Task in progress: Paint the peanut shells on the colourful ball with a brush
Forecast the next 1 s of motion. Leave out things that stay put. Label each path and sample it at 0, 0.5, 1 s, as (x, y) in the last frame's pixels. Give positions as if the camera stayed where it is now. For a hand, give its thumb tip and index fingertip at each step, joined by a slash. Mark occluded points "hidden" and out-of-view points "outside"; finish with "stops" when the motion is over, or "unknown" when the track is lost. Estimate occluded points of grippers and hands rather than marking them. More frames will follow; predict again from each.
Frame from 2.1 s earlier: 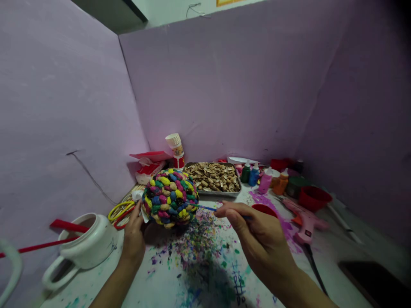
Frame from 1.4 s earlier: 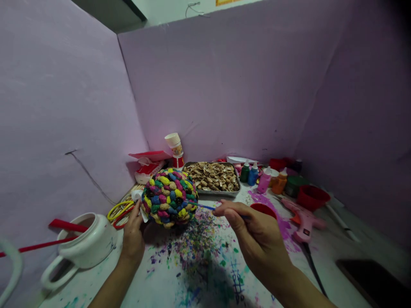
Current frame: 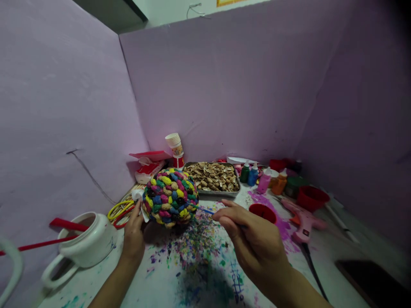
blue paintbrush: (207, 211) (207, 213) (202, 218)
right hand: (223, 222)/(216, 226) (225, 222)/(216, 227) (218, 230)/(211, 233)

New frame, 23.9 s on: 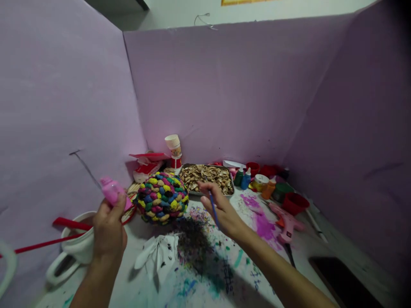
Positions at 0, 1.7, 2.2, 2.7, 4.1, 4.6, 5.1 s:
blue paintbrush: (214, 210) hidden hidden (264, 291) outside outside outside
crumpled white tissue: (158, 254) (158, 254) (158, 254) (158, 254) (182, 275) (189, 302) (139, 218)
pink paint bottle: (116, 193) (129, 240) (161, 268) (194, 298) (239, 242) stops
left hand: (121, 194)/(122, 194) (155, 245)/(141, 240) unknown

